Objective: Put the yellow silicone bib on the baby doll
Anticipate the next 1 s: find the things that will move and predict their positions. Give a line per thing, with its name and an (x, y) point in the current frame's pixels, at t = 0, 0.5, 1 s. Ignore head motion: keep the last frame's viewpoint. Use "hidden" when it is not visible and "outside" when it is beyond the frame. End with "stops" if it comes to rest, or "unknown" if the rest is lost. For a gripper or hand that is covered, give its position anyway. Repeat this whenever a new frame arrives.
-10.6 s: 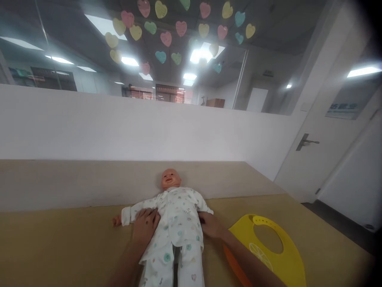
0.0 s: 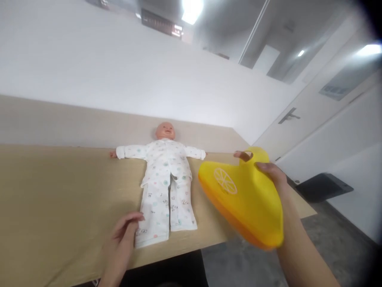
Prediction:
yellow silicone bib: (242, 195) (223, 195) (198, 194)

